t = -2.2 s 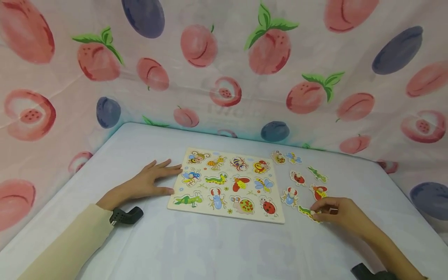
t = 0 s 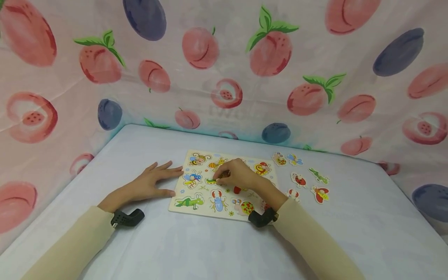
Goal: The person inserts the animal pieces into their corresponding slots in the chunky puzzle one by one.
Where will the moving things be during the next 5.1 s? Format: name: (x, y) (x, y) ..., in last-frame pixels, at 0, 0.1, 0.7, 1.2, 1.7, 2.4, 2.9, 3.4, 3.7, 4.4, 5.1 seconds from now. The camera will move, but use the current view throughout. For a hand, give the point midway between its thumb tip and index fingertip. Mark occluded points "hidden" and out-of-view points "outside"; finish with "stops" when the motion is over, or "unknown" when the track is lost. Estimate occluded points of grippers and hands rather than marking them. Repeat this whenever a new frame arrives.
red and yellow firefly puzzle piece: (321, 194) (321, 194) (321, 194) (321, 194) (310, 188) (243, 183) stops
blue stag beetle puzzle piece: (293, 195) (293, 195) (293, 195) (293, 195) (293, 195) (293, 195) (293, 195) (293, 195) (293, 195) (291, 200) (260, 192)
right hand: (217, 181) (222, 177) (294, 178) (320, 191) (309, 185) (245, 179) (240, 182) (240, 183) (244, 181) (291, 198) (260, 190)

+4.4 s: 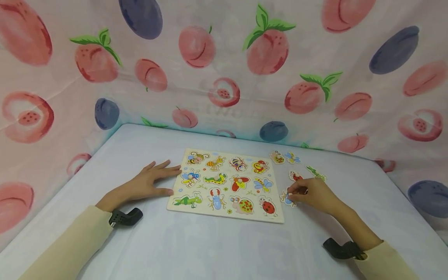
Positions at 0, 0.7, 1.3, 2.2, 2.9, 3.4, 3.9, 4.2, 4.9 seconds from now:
blue stag beetle puzzle piece: (288, 198) (258, 190) (217, 201) stops
snail puzzle piece: (278, 157) (278, 157) (278, 157) (278, 157) (278, 155) (257, 182) (242, 205) stops
right hand: (289, 196) (258, 189) (216, 199) (269, 160) (279, 155) (259, 181) (243, 204) (242, 206) (293, 176)

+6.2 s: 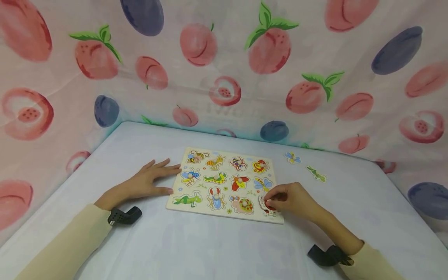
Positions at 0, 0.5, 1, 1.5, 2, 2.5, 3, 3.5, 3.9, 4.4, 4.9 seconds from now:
blue dragonfly puzzle piece: (293, 158) (293, 158) (293, 158) (292, 157) (292, 158) (270, 174) (262, 184) stops
right hand: (266, 203) (265, 205) (265, 205) (293, 157) (293, 158) (274, 174) (265, 185) (270, 182) (313, 170) (316, 171) unknown

